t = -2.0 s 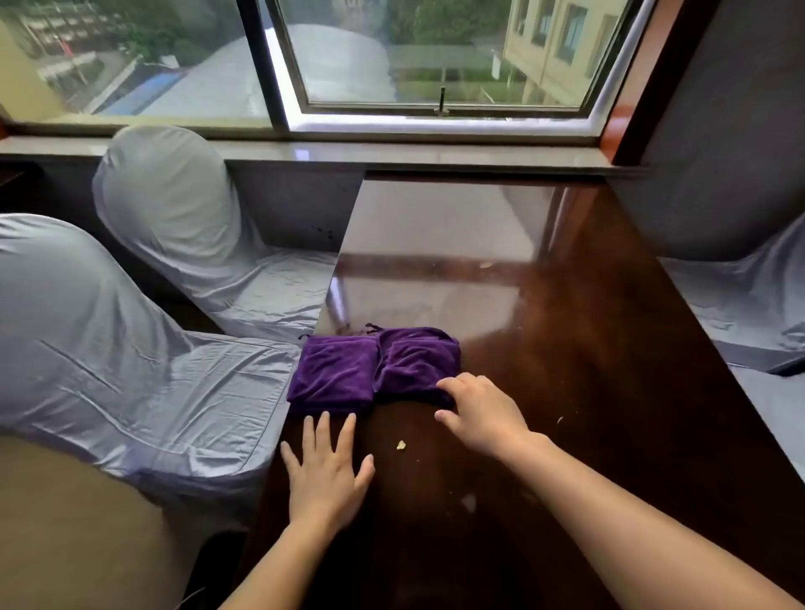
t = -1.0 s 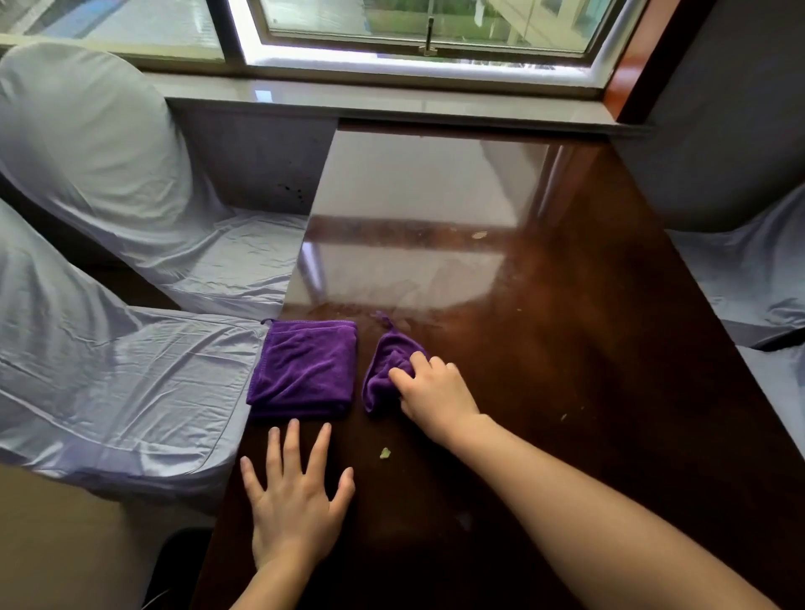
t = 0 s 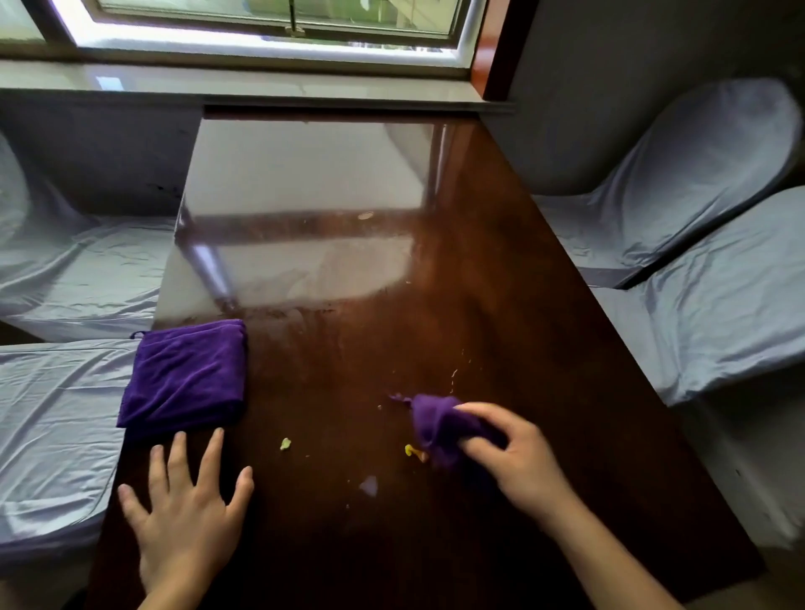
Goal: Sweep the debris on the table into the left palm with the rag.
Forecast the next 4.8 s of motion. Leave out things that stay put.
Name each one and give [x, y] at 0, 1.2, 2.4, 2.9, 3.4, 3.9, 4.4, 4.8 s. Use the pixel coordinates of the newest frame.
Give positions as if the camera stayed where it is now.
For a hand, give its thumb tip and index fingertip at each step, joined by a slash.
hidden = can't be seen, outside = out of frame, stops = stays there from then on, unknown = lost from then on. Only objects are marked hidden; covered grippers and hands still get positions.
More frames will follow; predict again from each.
purple rag: [450, 430] [383, 455] [363, 354] [273, 435] [271, 482] [384, 457] [314, 489] [291, 485]
green and orange food scraps: [415, 452] [330, 455] [322, 463] [311, 489] [325, 514] [324, 505] [324, 505] [277, 525]
left hand: [247, 471]/[214, 433] [207, 476]/[200, 454] [207, 475]/[207, 458] [201, 475]/[207, 458] [196, 476]/[207, 460] [150, 531]/[177, 496] [94, 552]/[114, 513] [53, 546]/[95, 512]
right hand: [460, 448]/[449, 413] [381, 488]/[387, 460] [364, 344]/[365, 333] [301, 423]/[283, 405] [306, 488]/[278, 478] [387, 486]/[395, 454] [323, 471]/[331, 440] [300, 498]/[312, 467]

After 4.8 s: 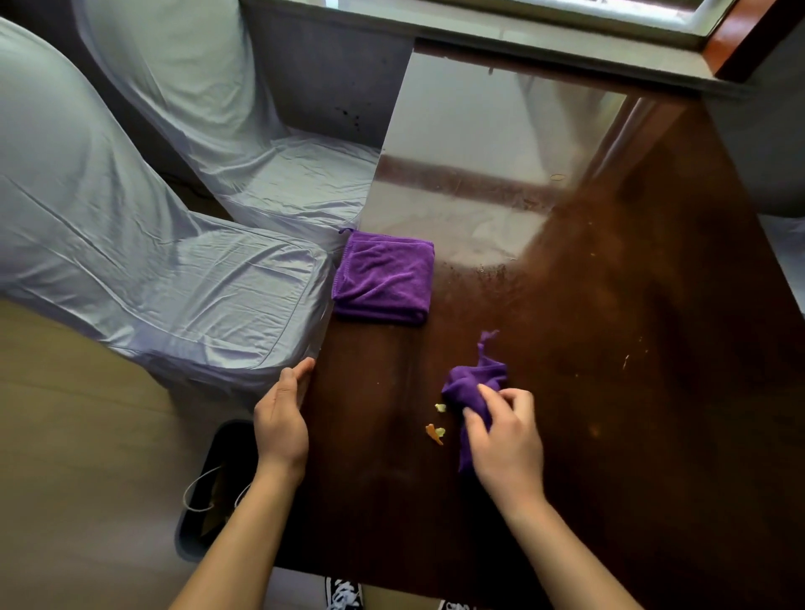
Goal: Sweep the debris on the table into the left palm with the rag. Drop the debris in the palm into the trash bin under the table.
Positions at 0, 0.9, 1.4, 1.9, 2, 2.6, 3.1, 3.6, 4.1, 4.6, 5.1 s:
purple rag: [474, 396] [376, 400] [430, 422] [420, 426] [424, 430] [332, 431] [302, 434] [309, 392] [303, 396] [232, 420] [218, 409]
green and orange food scraps: [436, 426] [385, 441] [344, 430] [344, 430] [344, 430] [305, 433] [295, 435] [283, 429] [205, 468] [152, 488] hidden
left hand: [289, 371]/[312, 359] [292, 373]/[317, 363] [280, 384]/[311, 378] [278, 391]/[311, 387] [276, 392]/[310, 387] [267, 401]/[298, 390] [268, 403]/[299, 392] [257, 410]/[286, 397] [170, 454]/[203, 432] [109, 480]/[145, 451] [142, 455]/[170, 440]
right hand: [470, 411]/[482, 390] [382, 407]/[378, 395] [424, 431]/[435, 413] [427, 408]/[436, 393] [428, 412]/[440, 397] [341, 421]/[349, 396] [298, 427]/[312, 403] [308, 395]/[315, 364] [289, 409]/[305, 374] [221, 417]/[228, 382] [207, 403]/[211, 373]

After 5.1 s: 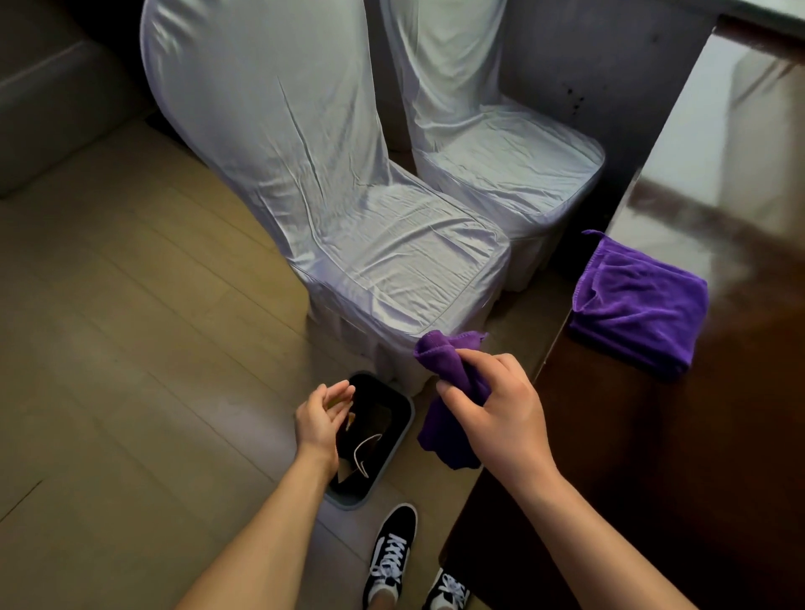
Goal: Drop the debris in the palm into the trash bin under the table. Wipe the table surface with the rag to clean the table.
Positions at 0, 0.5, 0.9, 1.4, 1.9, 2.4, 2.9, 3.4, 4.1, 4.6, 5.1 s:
purple rag: [453, 395] [462, 399] [458, 394] [507, 396] [693, 444] [738, 467] [752, 351] stops
purple rag: [639, 304] [639, 304] [639, 304] [639, 304] [639, 304] [639, 304] [639, 304] [640, 300] outside outside outside
left hand: [325, 388]/[347, 383] [340, 383]/[352, 377] [338, 401]/[346, 375] [395, 358]/[408, 344] [628, 408]/[647, 397] [639, 430]/[644, 403] [649, 419]/[622, 371] [621, 400]/[603, 374] [633, 408]/[600, 376] [727, 474]/[714, 427] [734, 484]/[714, 431]
right hand: [442, 384]/[450, 352] [456, 391]/[463, 359] [452, 384]/[461, 353] [511, 385]/[523, 352] [659, 461]/[713, 421] [772, 467]/outside [785, 354]/[801, 320] [619, 350]/[626, 287] outside outside outside

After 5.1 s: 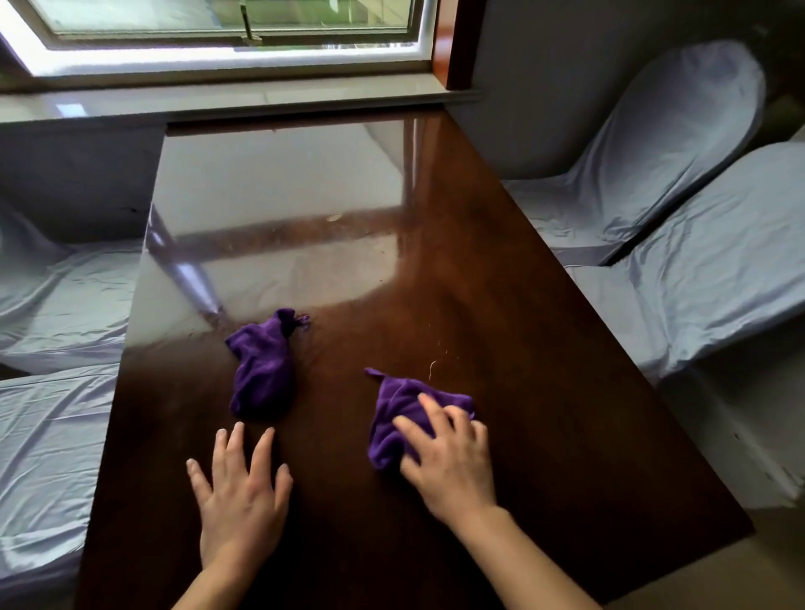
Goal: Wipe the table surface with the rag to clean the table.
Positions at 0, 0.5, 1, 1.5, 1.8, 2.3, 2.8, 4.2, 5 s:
purple rag: [413, 420] [545, 373] [454, 436] [434, 372] [412, 370] [431, 306] [325, 369] [379, 373] [531, 304]
left hand: [283, 469]/[268, 437] [327, 433]/[311, 404] [321, 434]/[311, 405] [318, 435]/[310, 404] [318, 435]/[310, 404] [319, 434]/[293, 397] [306, 438]/[284, 409] [318, 434]/[290, 406] [321, 428]/[289, 404]
right hand: [404, 457]/[402, 420] [531, 385]/[534, 370] [457, 488]/[446, 451] [421, 416]/[419, 395] [416, 396]/[410, 368] [407, 321]/[415, 300] [322, 395]/[304, 377] [405, 399]/[377, 373] [529, 323]/[532, 303]

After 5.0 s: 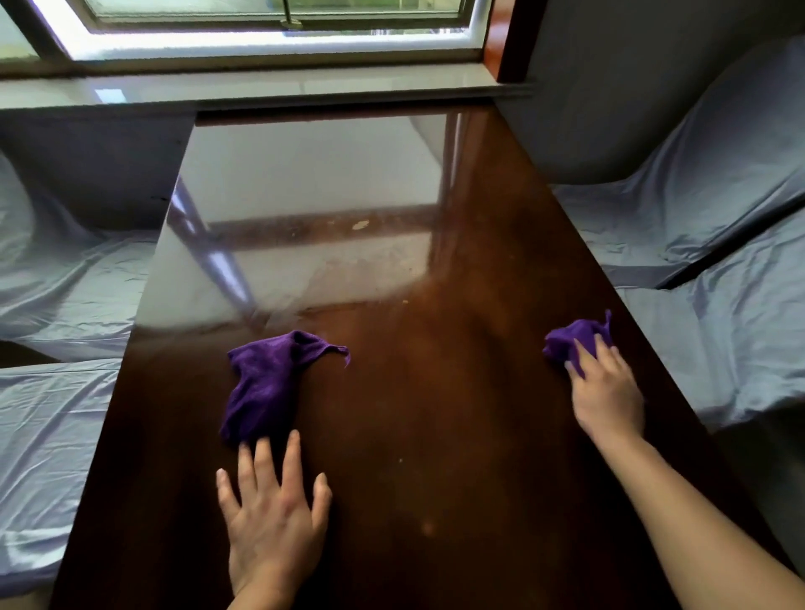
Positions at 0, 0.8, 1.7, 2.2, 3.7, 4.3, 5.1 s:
purple rag: [580, 345] [613, 459] [426, 440] [442, 373] [333, 431] [369, 444] [406, 525]
left hand: [321, 481]/[290, 444] [307, 483]/[290, 451] [344, 516]/[332, 456] [337, 512]/[330, 459] [329, 517]/[320, 475] [323, 514]/[321, 470] outside/[200, 547]
right hand: [577, 370]/[582, 345] [613, 503]/[618, 469] [424, 478]/[409, 444] [434, 396]/[430, 363] [337, 448]/[323, 422] [378, 473]/[364, 441] [423, 565]/[424, 519]

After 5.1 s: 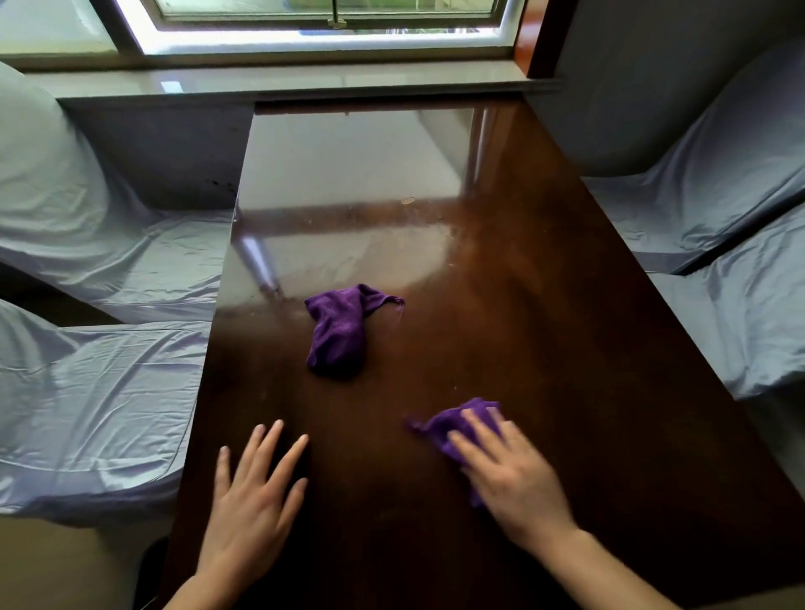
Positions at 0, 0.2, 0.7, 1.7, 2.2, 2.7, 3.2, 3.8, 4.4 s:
purple rag: [463, 434] [545, 445] [270, 402] [244, 308] [327, 244] [412, 295] [375, 238] [511, 268] [432, 387]
left hand: [298, 481]/[296, 444] [250, 509]/[251, 466] [210, 470]/[206, 430] [229, 388]/[220, 364] [237, 390]/[231, 370] [288, 337]/[279, 308] [303, 315]/[297, 298] [302, 317]/[296, 297] [290, 399]/[288, 367]
right hand: [479, 461]/[476, 432] [517, 466]/[528, 446] [274, 423]/[266, 394] [225, 326]/[227, 303] [343, 261]/[325, 238] [418, 313]/[404, 296] [379, 247]/[371, 240] [518, 273]/[508, 259] [423, 419]/[416, 387]

